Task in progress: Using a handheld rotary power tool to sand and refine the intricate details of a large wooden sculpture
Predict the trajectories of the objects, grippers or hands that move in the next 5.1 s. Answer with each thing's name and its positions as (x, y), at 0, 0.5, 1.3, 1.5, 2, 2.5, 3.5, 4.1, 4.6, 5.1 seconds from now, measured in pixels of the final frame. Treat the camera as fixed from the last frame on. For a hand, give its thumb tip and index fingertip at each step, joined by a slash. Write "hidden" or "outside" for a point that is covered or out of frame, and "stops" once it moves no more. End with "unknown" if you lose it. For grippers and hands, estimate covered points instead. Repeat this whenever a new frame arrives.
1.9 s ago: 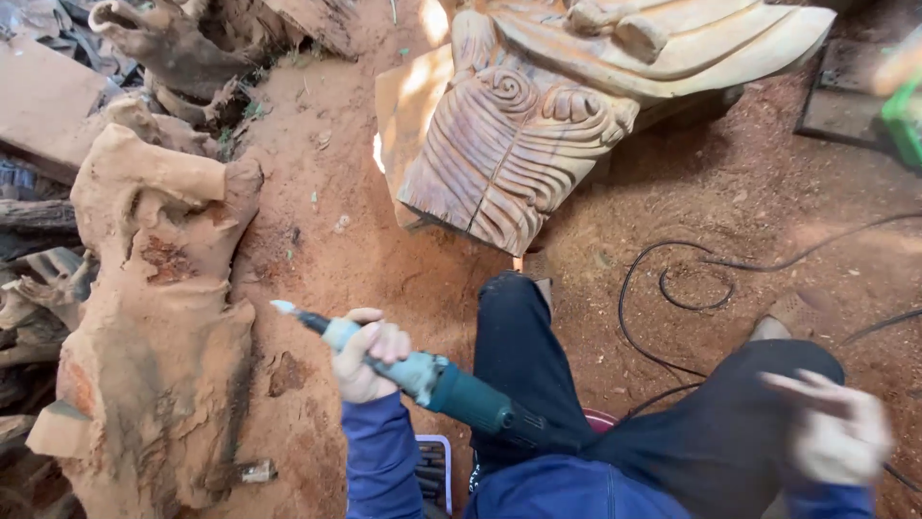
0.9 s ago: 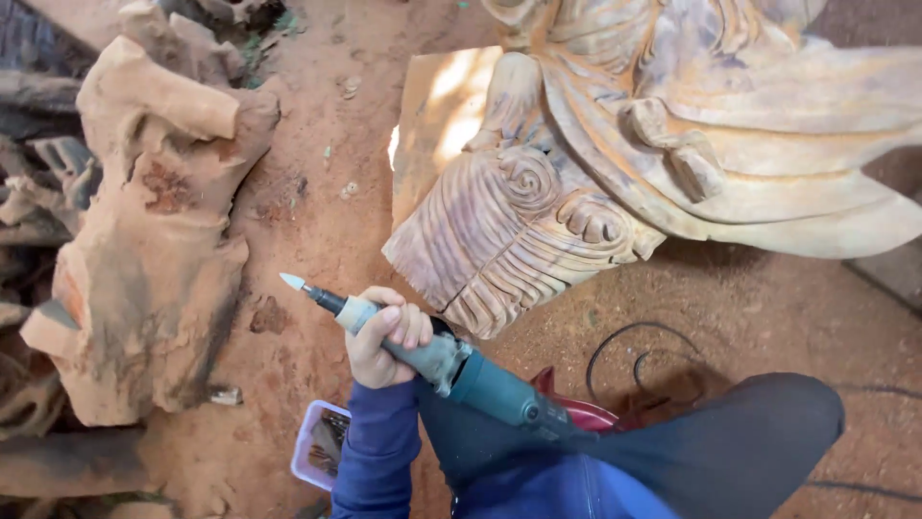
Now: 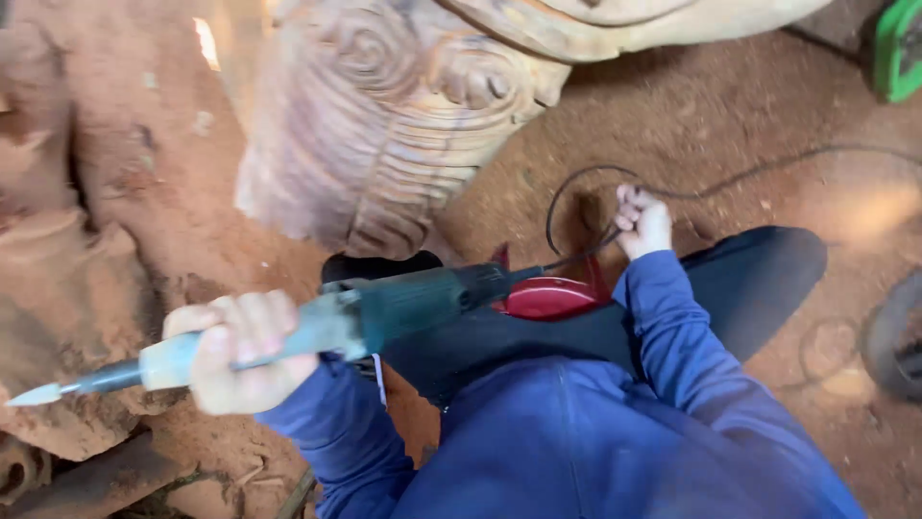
teal and grey rotary power tool: (353, 320) (310, 325) (514, 303) (524, 262) (500, 178) (494, 146) (505, 143) (513, 149) (505, 147) (513, 144)
left hand: (227, 339)/(205, 326) (164, 333)/(155, 332) (460, 181)/(452, 172) (480, 140)/(476, 133) (423, 67)/(447, 33) (410, 45)/(433, 30) (424, 44)/(444, 16) (440, 43)/(458, 20) (435, 44)/(442, 42) (435, 45)/(453, 28)
right hand: (630, 194)/(636, 194) (919, 198)/outside (596, 471)/(569, 310) (592, 409)/(610, 277) (590, 312)/(588, 219) (598, 278)/(584, 173) (607, 274)/(595, 169) (609, 288)/(603, 177) (606, 284)/(596, 176) (617, 277)/(606, 171)

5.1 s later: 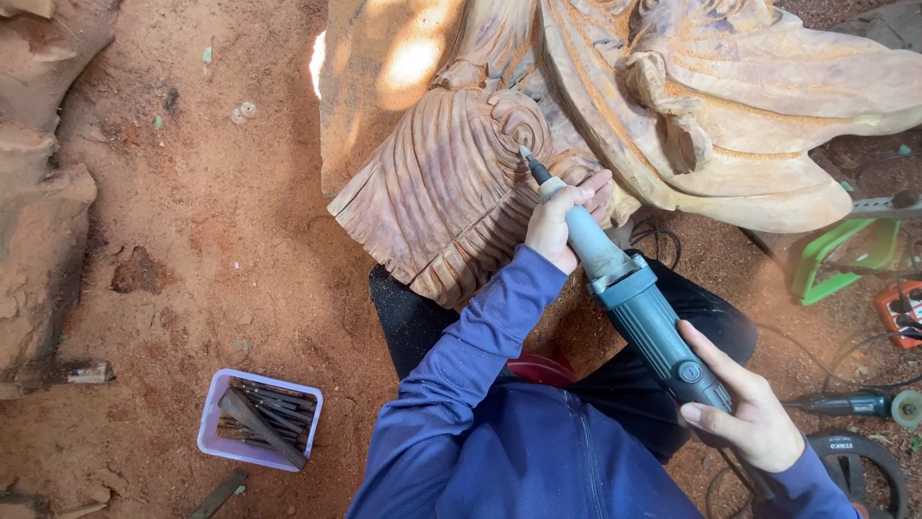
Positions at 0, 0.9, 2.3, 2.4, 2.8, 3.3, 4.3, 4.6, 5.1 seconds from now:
teal and grey rotary power tool: (622, 283) (576, 307) (561, 291) (563, 293) (567, 297) (571, 299) (606, 339) (586, 313) (555, 282)
left hand: (589, 192)/(599, 185) (557, 198)/(549, 170) (541, 191)/(542, 171) (541, 194)/(543, 172) (547, 200)/(550, 178) (551, 206)/(552, 182) (596, 246)/(601, 229) (568, 216)/(558, 177) (538, 165)/(531, 178)
right hand: (683, 412)/(686, 328) (612, 438)/(635, 350) (604, 423)/(615, 341) (607, 424)/(618, 344) (612, 422)/(617, 346) (620, 418)/(623, 345) (651, 466)/(656, 385) (636, 444)/(640, 355) (603, 422)/(616, 327)

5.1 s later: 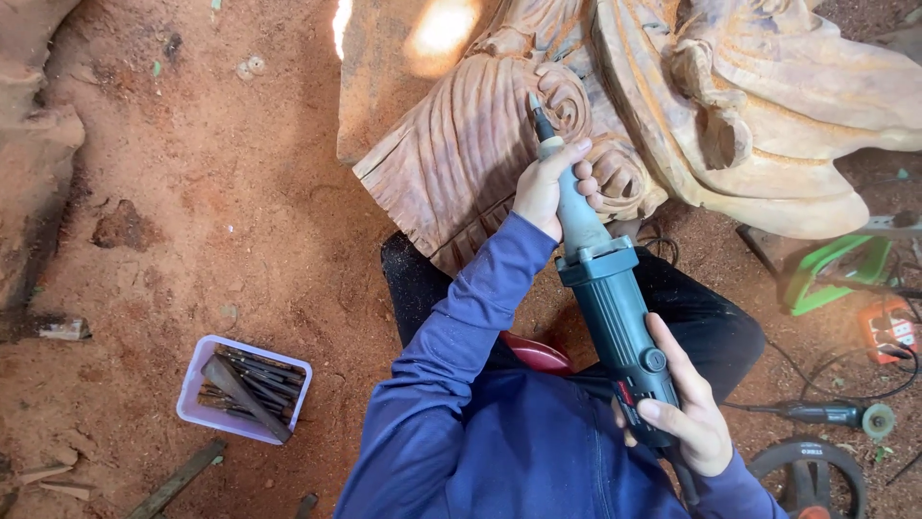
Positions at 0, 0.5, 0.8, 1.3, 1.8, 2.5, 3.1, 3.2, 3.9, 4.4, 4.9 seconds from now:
teal and grey rotary power tool: (596, 264) (600, 267) (605, 274) (616, 279) (622, 280) (626, 284) (654, 327) (640, 332) (627, 362) (634, 306) (620, 259)
left hand: (588, 142)/(577, 156) (588, 158)/(574, 161) (590, 170)/(596, 152) (597, 179)/(606, 162) (599, 183)/(610, 167) (602, 186)/(611, 172) (668, 236)/(674, 240) (662, 250)/(666, 246) (618, 283)/(621, 278) (638, 213)/(636, 205) (600, 141)/(590, 155)
right hand: (641, 405)/(654, 314) (648, 405)/(658, 314) (659, 409)/(664, 320) (675, 403)/(672, 319) (686, 399)/(678, 318) (690, 400)/(680, 319) (694, 438)/(691, 350) (656, 431)/(667, 348) outside (668, 424)/(708, 346) (684, 395)/(697, 311)

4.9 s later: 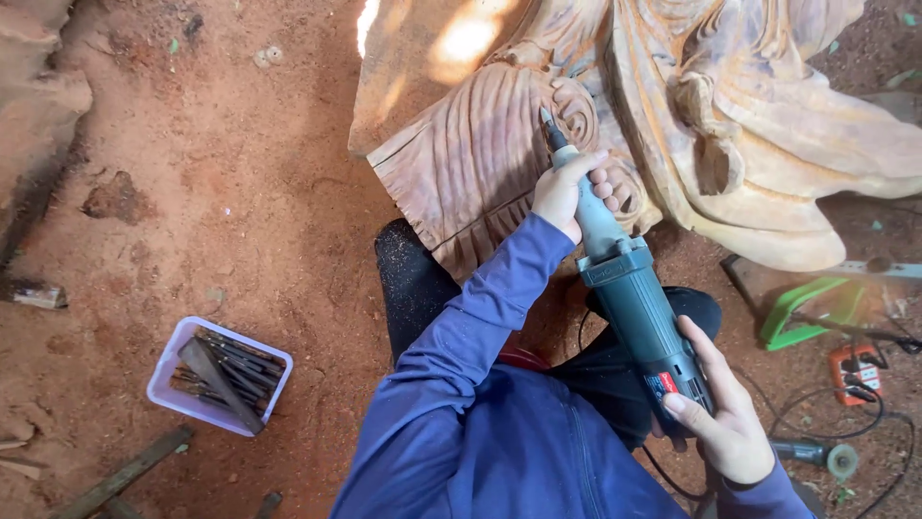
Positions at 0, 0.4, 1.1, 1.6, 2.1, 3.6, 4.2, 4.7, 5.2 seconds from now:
teal and grey rotary power tool: (615, 264) (618, 265) (630, 273) (633, 276) (635, 279) (638, 282) (639, 285) stops
left hand: (605, 152)/(595, 165) (608, 160)/(587, 175) (610, 175)/(594, 171) (610, 177)/(594, 160) (612, 181)/(608, 164) (613, 190)/(603, 192) (613, 193)/(616, 179) (614, 194)/(617, 181) (613, 200)/(619, 187)
right hand: (667, 397)/(683, 320) (675, 395)/(689, 318) (692, 394)/(701, 321) (697, 394)/(704, 320) (699, 394)/(703, 323) (703, 398)/(706, 327) (705, 402)/(708, 332) (708, 407)/(712, 339) (707, 410)/(711, 342)

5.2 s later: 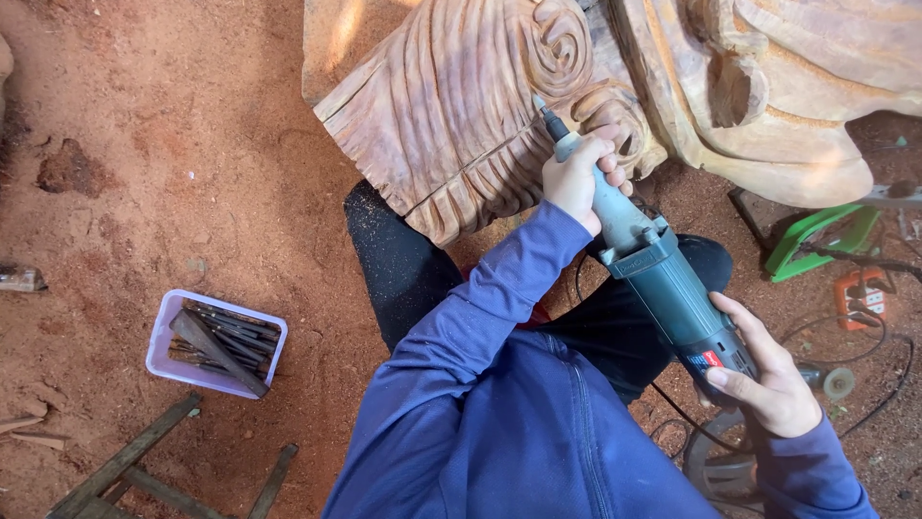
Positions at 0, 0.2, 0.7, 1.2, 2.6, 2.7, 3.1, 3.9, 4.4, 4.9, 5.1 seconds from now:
teal and grey rotary power tool: (640, 251) (639, 252) (640, 257) (643, 260) (645, 252) (645, 253) (650, 256) (666, 236) stops
left hand: (610, 146)/(618, 129) (612, 147)/(622, 129) (613, 153)/(622, 135) (614, 156)/(622, 141) (613, 158)/(636, 151) (614, 160)/(637, 152) (621, 161)/(639, 151) (625, 147)/(643, 146) (621, 151)/(645, 146) (631, 152)/(647, 147) (629, 156)/(650, 145)
right hand: (710, 375)/(717, 300) (708, 375)/(716, 299) (706, 379)/(714, 302) (710, 383)/(719, 304) (699, 364)/(711, 292) (701, 365)/(712, 293) (707, 367)/(717, 294) (731, 346)/(736, 273) (730, 351)/(734, 276) stops

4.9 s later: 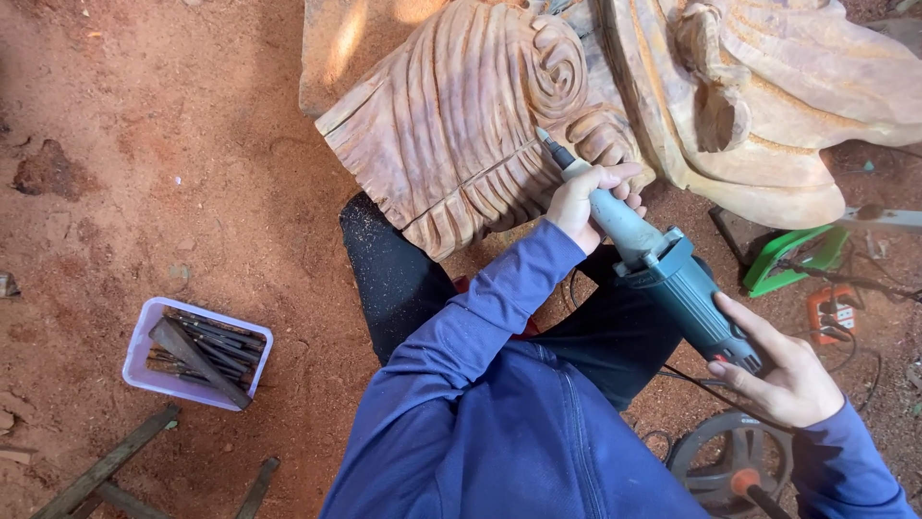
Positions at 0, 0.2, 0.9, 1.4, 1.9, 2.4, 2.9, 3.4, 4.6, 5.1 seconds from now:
teal and grey rotary power tool: (655, 262) (656, 261) (656, 273) (607, 285) (653, 351) (621, 329) (634, 265) (632, 221) (633, 239) (627, 256)
left hand: (624, 174)/(638, 170) (621, 178)/(640, 168) (630, 188)/(645, 181) (603, 178)/(631, 152) (675, 259)/(683, 257) (634, 234)/(649, 226) (630, 170)/(643, 150) (609, 97)/(593, 113) (605, 129)/(599, 127) (602, 148)/(601, 145)
right hand: (717, 370)/(719, 298) (719, 372)/(722, 299) (704, 384)/(716, 314) (635, 412)/(662, 335) (666, 463)/(699, 392) (642, 440)/(668, 365) (659, 379)/(685, 307) (681, 367)/(703, 266) (694, 386)/(711, 284) (679, 390)/(697, 300)

